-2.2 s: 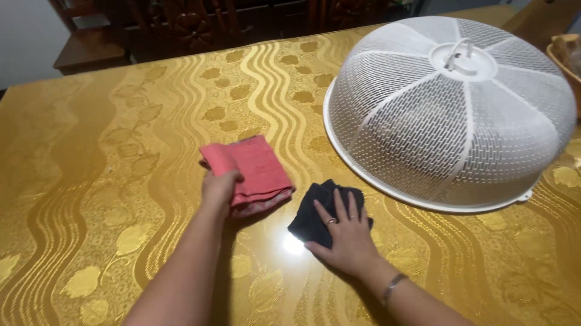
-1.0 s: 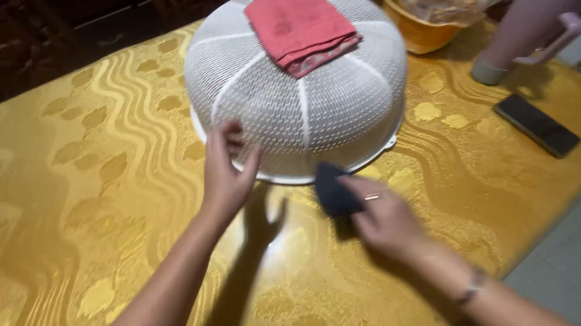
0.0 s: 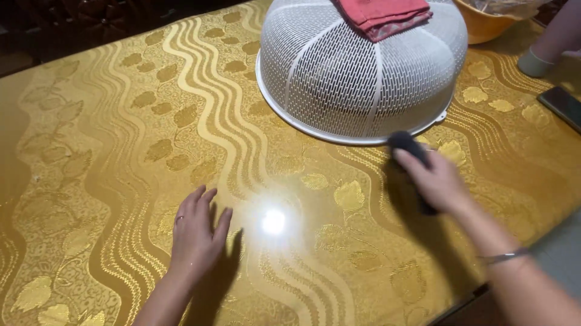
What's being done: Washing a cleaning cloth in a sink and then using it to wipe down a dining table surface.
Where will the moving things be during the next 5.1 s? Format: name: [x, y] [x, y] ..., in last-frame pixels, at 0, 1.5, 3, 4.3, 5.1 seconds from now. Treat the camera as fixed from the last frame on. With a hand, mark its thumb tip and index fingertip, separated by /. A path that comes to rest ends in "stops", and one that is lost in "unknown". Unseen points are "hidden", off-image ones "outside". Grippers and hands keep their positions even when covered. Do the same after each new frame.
dark gray cleaning cloth: [413, 165] [283, 278] outside [335, 230] [308, 190]
left hand: [229, 210]/[217, 192] [206, 234]/[217, 217] outside outside/[7, 296] outside/[25, 281]
right hand: [394, 155]/[397, 165] [269, 286]/[265, 264] outside/[196, 317] [301, 220]/[321, 196] [271, 187]/[296, 161]

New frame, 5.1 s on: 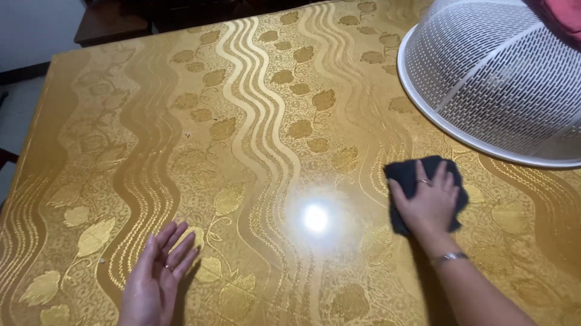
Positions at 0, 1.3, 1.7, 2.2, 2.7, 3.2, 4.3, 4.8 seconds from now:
dark gray cleaning cloth: [425, 194] [324, 152] [241, 173] [382, 118] [236, 170] [404, 143] [419, 182] [245, 258]
left hand: [145, 240]/[172, 224] [178, 187]/[199, 179] [154, 162]/[178, 153] [159, 190]/[182, 181] [152, 206]/[178, 188] [183, 188]/[207, 175] [129, 227]/[160, 206] [55, 270]/[103, 245]
right hand: [385, 183]/[410, 162] [305, 149]/[313, 126] [252, 149]/[242, 159] [358, 115]/[368, 99] [228, 149]/[224, 148] [381, 143]/[389, 124] [387, 187]/[401, 162] [231, 251]/[240, 225]

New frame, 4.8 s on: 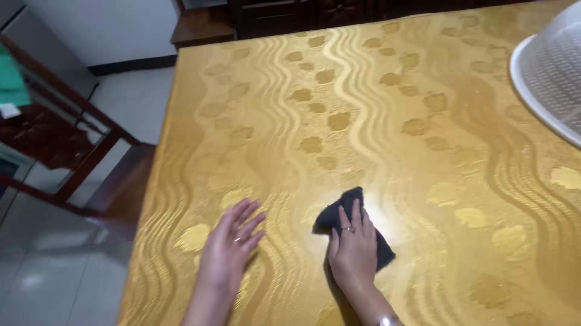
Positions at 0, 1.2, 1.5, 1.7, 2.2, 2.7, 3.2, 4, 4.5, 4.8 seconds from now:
dark gray cleaning cloth: [353, 230] [357, 290] [324, 275] [320, 275] [329, 261] [307, 187] [281, 163] [241, 56] [239, 48] [270, 41]
left hand: [229, 206]/[250, 196] [100, 228]/[135, 220] [60, 198]/[97, 191] [76, 178]/[112, 176] [123, 108]/[147, 113] [211, 40]/[231, 53] [238, 23]/[256, 41] outside outside outside
right hand: [340, 222]/[348, 200] [365, 274]/[360, 283] [339, 266]/[337, 242] [334, 261]/[338, 239] [349, 251]/[353, 229] [322, 183]/[328, 174] [296, 158]/[300, 156] [249, 44]/[253, 50] [253, 39]/[262, 45] [279, 33]/[284, 40]

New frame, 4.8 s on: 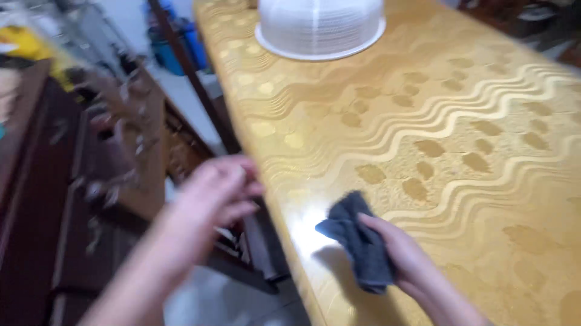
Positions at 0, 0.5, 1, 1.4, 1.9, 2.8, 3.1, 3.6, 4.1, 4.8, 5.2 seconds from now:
dark gray cleaning cloth: [358, 241] [304, 169] [281, 86] [266, 74] [264, 74] [341, 117] [300, 82] [291, 113] [302, 68] [396, 141] [313, 88]
left hand: [237, 171]/[252, 163] outside/[192, 8] outside outside outside [272, 16]/[286, 23] [276, 19]/[289, 26] [295, 48]/[309, 51] [310, 15]/[319, 35] [302, 21]/[311, 39] [307, 0]/[322, 23]
right hand: [361, 217]/[345, 221] [309, 145]/[304, 154] [274, 68]/[280, 81] [254, 54]/[271, 61] [254, 62]/[263, 64] [345, 105]/[351, 108] [304, 69]/[314, 76] [283, 116]/[294, 101] [295, 64]/[307, 63] [394, 129]/[406, 131] [286, 78]/[310, 71]

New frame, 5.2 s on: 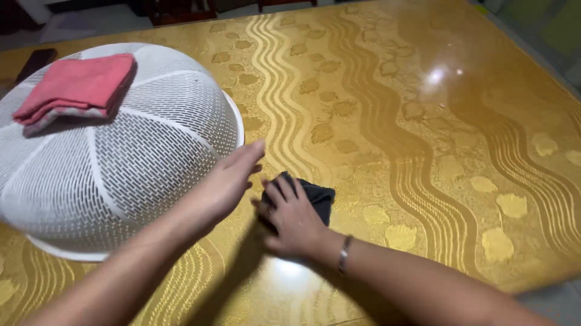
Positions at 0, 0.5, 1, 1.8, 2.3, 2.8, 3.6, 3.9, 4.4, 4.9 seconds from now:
dark gray cleaning cloth: [301, 205] [297, 249] [433, 257] [488, 222] [499, 157] [539, 257] [543, 251] [475, 114] [487, 220] [460, 87]
left hand: [262, 143]/[263, 144] [339, 121]/[284, 109] [380, 140]/[326, 142] outside/[510, 114] [542, 99]/[467, 134] [521, 214]/[456, 219] outside/[531, 297] outside/[539, 314] outside/[511, 242] [574, 244]/[501, 232]
right hand: [258, 240]/[257, 198] [279, 279]/[261, 244] [416, 278]/[397, 250] [473, 241]/[452, 222] [492, 164]/[471, 163] [561, 285]/[515, 271] [560, 270]/[523, 268] [475, 123]/[451, 127] [499, 237]/[469, 230] [470, 96]/[452, 94]

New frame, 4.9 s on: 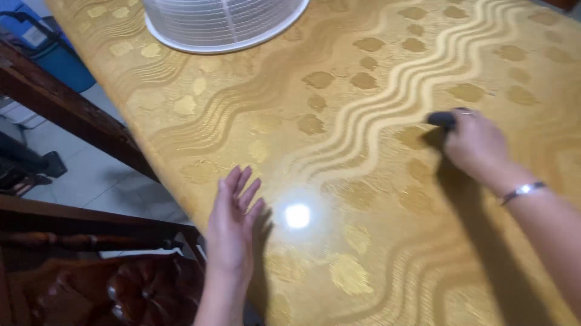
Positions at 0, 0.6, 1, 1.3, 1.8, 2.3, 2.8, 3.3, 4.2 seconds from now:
dark gray cleaning cloth: [445, 122] [286, 236] [358, 160] [302, 257] [361, 160] [342, 316] [345, 314] [411, 253] [424, 322]
left hand: [219, 184]/[237, 167] [200, 215]/[219, 194] [204, 232]/[221, 209] [237, 206]/[248, 186] [216, 253]/[228, 227] [216, 320]/[224, 276] outside/[244, 278] outside/[255, 275] [314, 273]/[312, 234]
right hand: [441, 138]/[434, 126] [273, 250]/[261, 217] [353, 175]/[341, 157] [267, 283]/[259, 237] [370, 171]/[352, 157] outside/[297, 290] [332, 321]/[302, 285] [397, 271]/[365, 236] outside/[376, 310]

